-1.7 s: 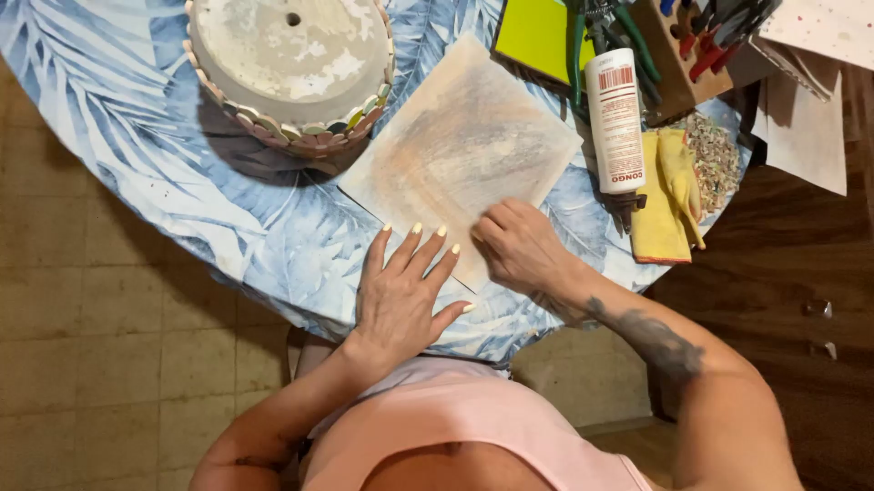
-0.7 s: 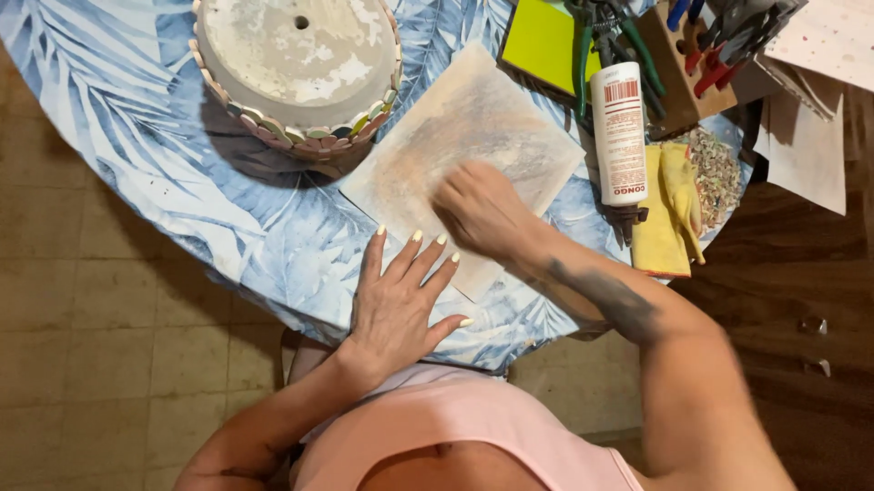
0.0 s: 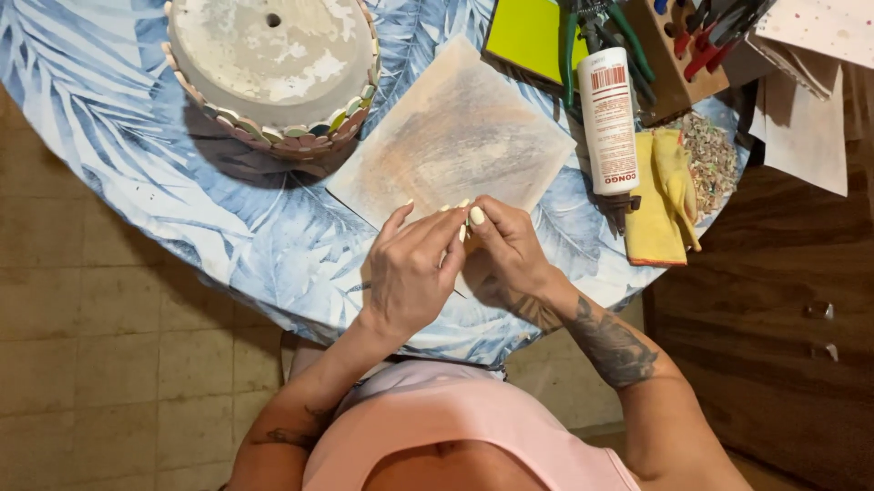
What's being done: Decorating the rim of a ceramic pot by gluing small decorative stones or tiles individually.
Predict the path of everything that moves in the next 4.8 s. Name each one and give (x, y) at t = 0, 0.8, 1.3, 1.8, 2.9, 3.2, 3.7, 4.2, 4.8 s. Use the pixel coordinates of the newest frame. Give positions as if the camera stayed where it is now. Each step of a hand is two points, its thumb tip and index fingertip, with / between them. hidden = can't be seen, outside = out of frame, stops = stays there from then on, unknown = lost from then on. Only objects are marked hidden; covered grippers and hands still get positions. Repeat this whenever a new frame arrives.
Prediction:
left hand: (458, 235)/(468, 211) (463, 252)/(463, 230) (455, 298)/(446, 250) (458, 305)/(446, 252) (460, 271)/(454, 230) (465, 245)/(476, 219) (467, 237)/(471, 226) (450, 274)/(446, 241) (452, 304)/(442, 252)
right hand: (472, 215)/(465, 231) (471, 229)/(480, 235) (394, 151)/(407, 151) (415, 200)/(425, 200) (502, 233)/(512, 227) (479, 226)/(478, 240) (476, 219)/(476, 249) (477, 234)/(490, 234) (447, 218)/(457, 221)

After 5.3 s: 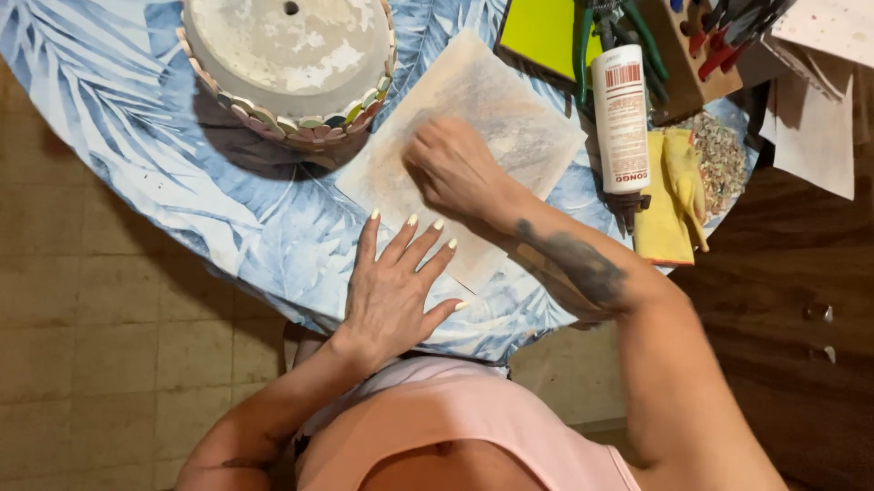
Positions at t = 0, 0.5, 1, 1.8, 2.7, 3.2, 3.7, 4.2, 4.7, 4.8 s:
left hand: (461, 303)/(452, 247) (458, 306)/(450, 248) (460, 306)/(451, 247) (464, 241)/(482, 201) (466, 243)/(476, 205) (465, 245)/(478, 208) (462, 242)/(477, 214) (462, 241)/(473, 218) stops
right hand: (406, 161)/(417, 164) (394, 146)/(407, 149) (437, 195)/(451, 198) (490, 215)/(474, 236) (471, 219)/(465, 252) (473, 221)/(471, 256) (478, 225)/(469, 258) (474, 215)/(470, 246) (478, 220)/(461, 240) (475, 222)/(460, 241)

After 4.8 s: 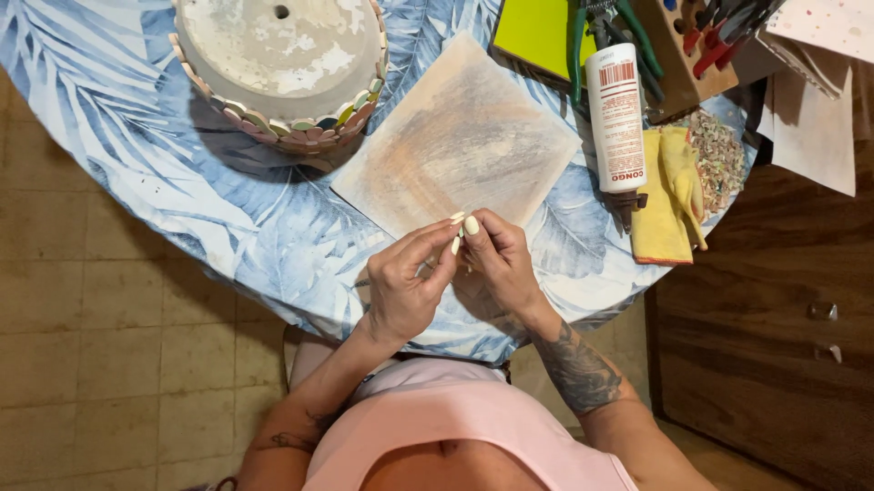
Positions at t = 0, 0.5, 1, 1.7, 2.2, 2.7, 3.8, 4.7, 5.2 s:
small light green mosaic tile: (460, 233) (460, 233) (458, 232) hidden hidden hidden (471, 223) (472, 215) (472, 210)
left hand: (453, 242)/(461, 225) (450, 239)/(461, 223) (454, 242)/(459, 223) (452, 287)/(439, 245) (451, 299)/(437, 246) (459, 304)/(438, 246) (468, 234)/(472, 212) (463, 275)/(446, 238) (468, 227)/(475, 201)
right hand: (468, 223)/(453, 242) (467, 220)/(456, 248) (463, 220)/(457, 248) (416, 189)/(428, 189) (462, 227)/(474, 220) (499, 248)/(504, 236) (477, 217)/(478, 234) (486, 233)/(495, 228) (478, 204)/(464, 225)

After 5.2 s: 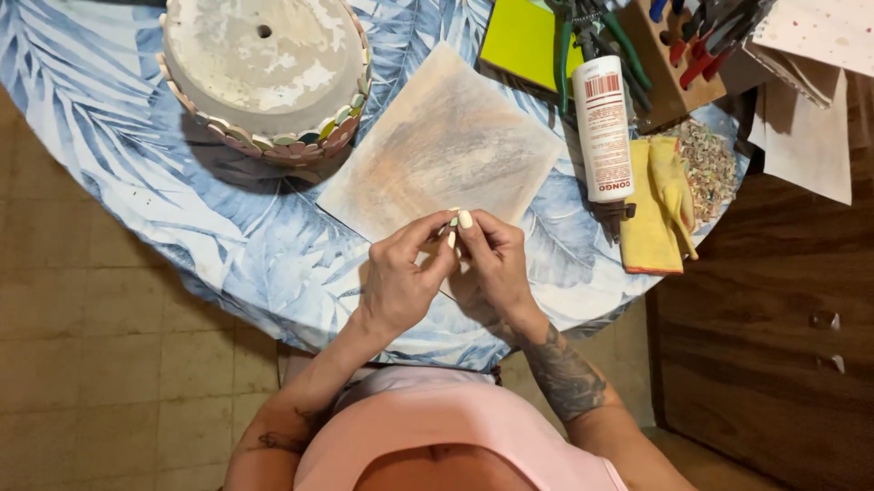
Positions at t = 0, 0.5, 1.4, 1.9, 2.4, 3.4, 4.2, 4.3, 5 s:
small light green mosaic tile: (453, 222) (446, 225) hidden hidden (452, 232) (456, 252) (460, 256) (459, 259) (346, 204)
left hand: (449, 240)/(455, 214) (444, 234)/(451, 215) (431, 295)/(427, 257) (447, 282)/(437, 237) (449, 245)/(451, 220) (445, 263)/(447, 252) (456, 260)/(460, 257) (458, 265)/(462, 261) (359, 256)/(361, 251)
right hand: (460, 216)/(447, 237) (466, 219)/(450, 250) (394, 179)/(410, 184) (476, 244)/(485, 243) (460, 228)/(447, 247) (462, 244)/(460, 243) (464, 263)/(467, 260) (465, 265)/(468, 267) (354, 246)/(359, 243)

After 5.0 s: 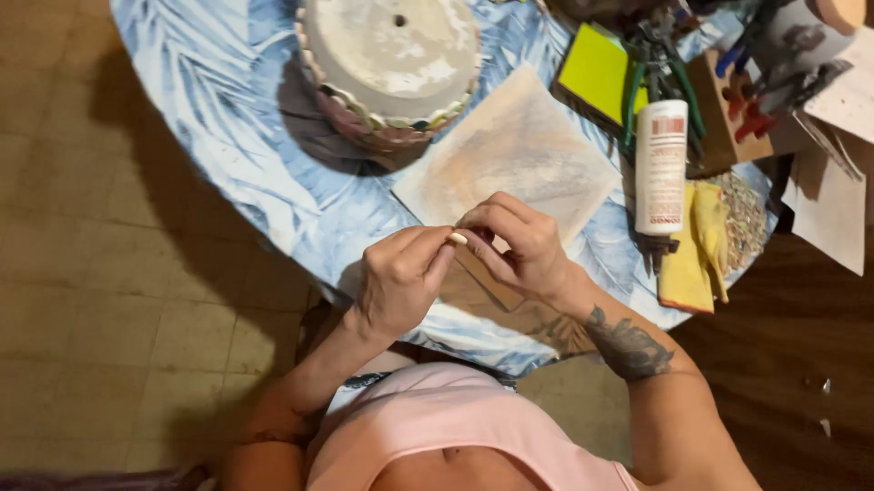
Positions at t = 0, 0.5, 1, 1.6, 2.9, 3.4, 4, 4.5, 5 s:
small light green mosaic tile: (461, 189) (400, 129) (381, 122) stops
left hand: (450, 242)/(454, 237) (374, 189)/(366, 168) (349, 181)/(347, 158) (349, 186)/(352, 167) (352, 186)/(353, 160) (343, 184)/(333, 156) (349, 183)/(341, 157) (347, 184)/(340, 158) (349, 188)/(334, 156)
right hand: (457, 230)/(460, 229) (397, 128)/(394, 122) (386, 112)/(377, 117) (373, 111)/(372, 113) (380, 171)/(379, 132) (405, 210)/(396, 191) (390, 175)/(380, 133) (389, 172)/(373, 134) (416, 246)/(434, 248)

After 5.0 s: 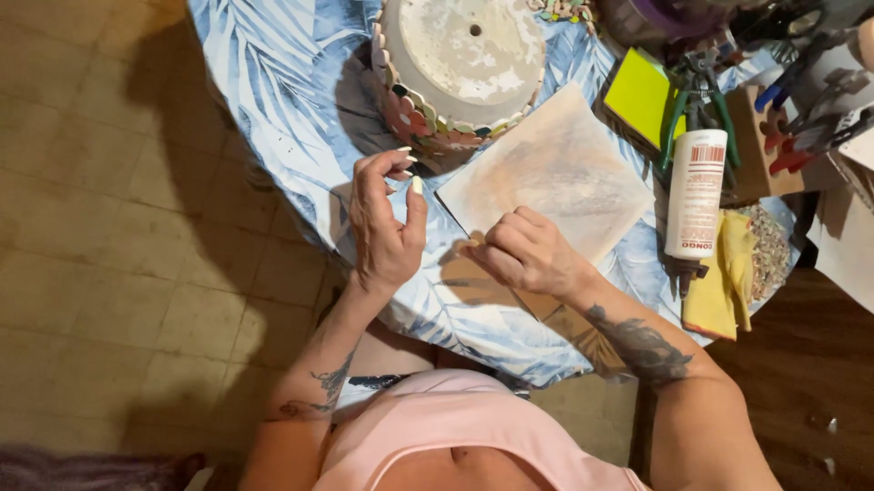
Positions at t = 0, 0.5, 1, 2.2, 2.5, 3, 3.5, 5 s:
left hand: (410, 186)/(402, 153) (423, 189)/(419, 163) (422, 190)/(422, 164) (417, 190)/(415, 164) (418, 190)/(415, 161) (427, 189)/(421, 159) (426, 178)/(422, 152) (548, 256)/(555, 243)
right hand: (472, 248)/(486, 252) (474, 199)/(467, 159) (447, 194)/(452, 140) (453, 183)/(448, 139) (474, 219)/(481, 227) (602, 102)/(594, 89) (586, 22)/(570, 7) (548, 241)/(563, 227)

